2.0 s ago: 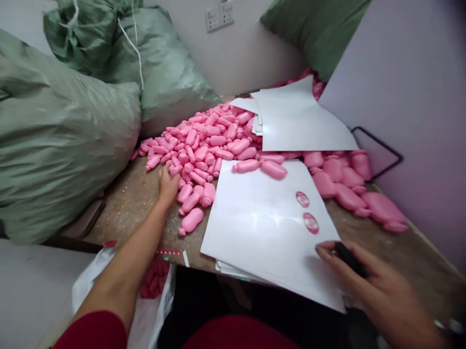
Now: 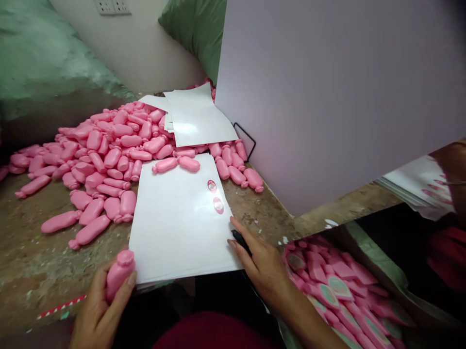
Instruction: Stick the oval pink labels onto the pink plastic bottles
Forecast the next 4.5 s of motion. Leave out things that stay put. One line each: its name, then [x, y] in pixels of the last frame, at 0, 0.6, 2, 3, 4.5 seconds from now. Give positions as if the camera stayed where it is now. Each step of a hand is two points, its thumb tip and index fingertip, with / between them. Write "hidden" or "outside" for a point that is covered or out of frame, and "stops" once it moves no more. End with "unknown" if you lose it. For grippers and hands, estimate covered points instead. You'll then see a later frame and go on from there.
pink plastic bottle: [119, 276] [214, 224] [216, 230] [189, 200] [168, 231]
oval pink label: [218, 205] [218, 205] [218, 205] [218, 205] [194, 247]
black utility knife: [241, 241] [232, 199] [230, 206] [232, 206] hidden
left hand: [128, 274]/[123, 261] [206, 234]/[219, 221] [208, 238]/[222, 221] [202, 197]/[202, 195] [192, 234]/[178, 210]
right hand: [236, 240]/[228, 220] [230, 199]/[226, 203] [228, 205]/[224, 207] [227, 204]/[225, 207] [197, 230]/[208, 239]

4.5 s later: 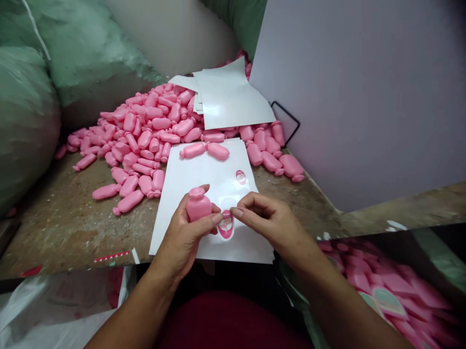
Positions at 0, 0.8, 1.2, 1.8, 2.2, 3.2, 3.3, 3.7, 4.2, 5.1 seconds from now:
pink plastic bottle: [199, 207] [204, 211] [212, 218] [210, 216] [211, 217] [209, 218] [209, 217] [209, 217] [209, 214] [205, 216]
oval pink label: [226, 225] [230, 221] [217, 225] [213, 223] [213, 223] [213, 224] [213, 223] [212, 223] [213, 221] [206, 216]
black utility knife: hidden [261, 212] [246, 214] [240, 212] [240, 212] [239, 213] [238, 212] [238, 211] [238, 209] [251, 202]
left hand: [225, 212]/[208, 189] [212, 196]/[207, 189] [188, 191]/[216, 192] [188, 191]/[215, 193] [188, 192]/[214, 193] [194, 190]/[216, 193] [194, 190]/[216, 193] [194, 190]/[215, 193] [214, 202]/[217, 194] [203, 201]/[206, 193]
right hand: [230, 209]/[240, 220] [233, 217]/[241, 224] [221, 218]/[226, 227] [216, 216]/[222, 226] [216, 215]/[222, 223] [216, 217]/[222, 224] [215, 216]/[222, 225] [214, 215]/[222, 222] [215, 213]/[223, 220] [229, 204]/[236, 205]

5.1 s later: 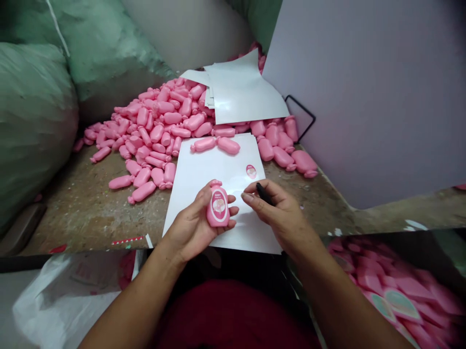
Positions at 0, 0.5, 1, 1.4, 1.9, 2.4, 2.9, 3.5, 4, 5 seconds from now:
pink plastic bottle: [143, 192] [143, 192] [175, 197] [208, 202] [224, 192] [257, 213] [257, 211] [254, 210] stops
black utility knife: [264, 194] [271, 180] [277, 170] [276, 182] [258, 205] [268, 185] [266, 185] [267, 184] [263, 181] [268, 184]
left hand: [217, 191]/[218, 185] [115, 239]/[116, 236] unknown

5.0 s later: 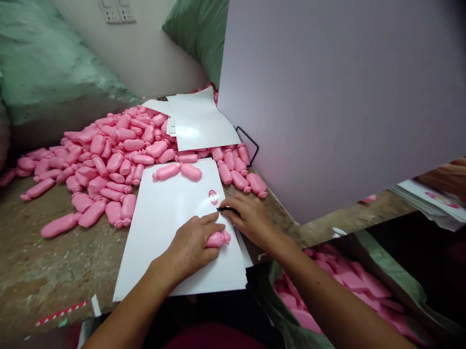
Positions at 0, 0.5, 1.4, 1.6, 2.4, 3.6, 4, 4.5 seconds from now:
pink plastic bottle: [216, 238] [215, 239] [180, 226] [160, 242] [162, 256] [170, 257] stops
oval pink label: [213, 198] [213, 198] [210, 192] [194, 211] [185, 260] [173, 264] stops
black utility knife: [228, 209] hidden hidden [213, 242] [204, 242] [193, 246] stops
left hand: [213, 245]/[225, 234] [213, 244]/[225, 232] [200, 224]/[204, 211] [174, 231]/[181, 221] [169, 241]/[175, 231] [150, 234]/[174, 229] [150, 235]/[175, 228] [153, 235]/[172, 229]
right hand: [226, 209]/[219, 207] [234, 193]/[224, 188] [225, 211]/[211, 203] [211, 242]/[198, 231] [182, 255]/[187, 246] [174, 254]/[178, 228] stops

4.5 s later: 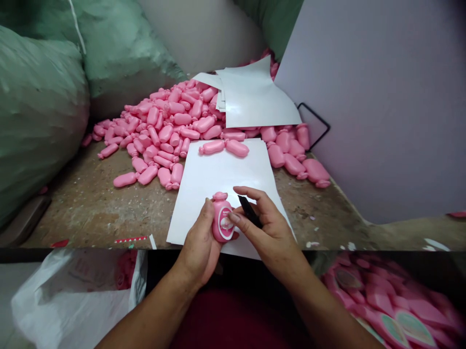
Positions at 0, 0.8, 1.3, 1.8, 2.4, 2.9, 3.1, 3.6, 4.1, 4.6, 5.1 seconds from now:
pink plastic bottle: [221, 218] [225, 216] [228, 220] [214, 212] [216, 214] [211, 209] [211, 209] [216, 212] [216, 212] [211, 210] [219, 205]
oval pink label: [226, 223] [226, 221] [227, 221] [217, 212] [219, 215] [214, 209] [214, 208] [219, 208] [220, 210] [220, 210] [230, 218]
black utility knife: [249, 211] [261, 204] [254, 193] [244, 235] [232, 238] [238, 233] [233, 232] [240, 226] [246, 229] [243, 228] [252, 205]
left hand: [208, 196]/[224, 195] [236, 213]/[230, 196] [223, 204]/[231, 197] [211, 198]/[214, 193] [207, 198]/[219, 198] [200, 194]/[209, 193] [200, 194]/[209, 193] [205, 194]/[215, 192] [207, 195]/[217, 193] [210, 192]/[215, 189] [216, 207]/[217, 186]
right hand: [230, 213]/[232, 192] [237, 205]/[235, 198] [235, 194]/[231, 193] [236, 232]/[223, 225] [230, 233]/[221, 229] [231, 233]/[218, 222] [228, 232]/[214, 225] [231, 227]/[219, 220] [230, 224]/[223, 225] [241, 214]/[225, 219] [238, 191]/[231, 213]

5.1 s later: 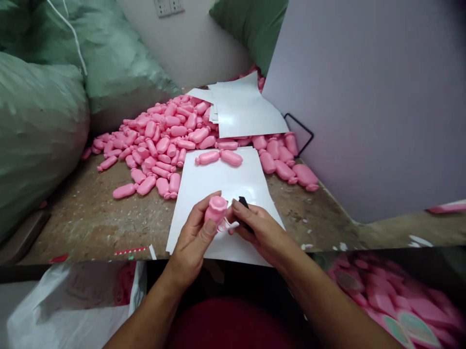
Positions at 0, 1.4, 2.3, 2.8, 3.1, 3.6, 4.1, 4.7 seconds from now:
pink plastic bottle: [215, 212] [200, 209] [190, 211] [204, 219] [204, 221] [208, 222] stops
oval pink label: [226, 224] [221, 216] [220, 223] [226, 215] [231, 203] [214, 231] stops
black utility knife: [245, 211] [242, 215] [249, 213] [255, 207] [259, 202] [243, 221] [240, 219] [239, 218]
left hand: [212, 214]/[213, 195] [198, 197]/[197, 192] [214, 211]/[196, 193] [228, 225]/[210, 206] [214, 208]/[207, 198] [191, 198]/[213, 201] [189, 200]/[214, 203] [193, 200]/[214, 202]
right hand: [232, 198]/[227, 219] [218, 219]/[233, 225] [222, 220]/[226, 224] [228, 210]/[233, 215] [238, 201]/[242, 206] [222, 225]/[223, 230] [221, 221]/[221, 229] [221, 220]/[220, 227]

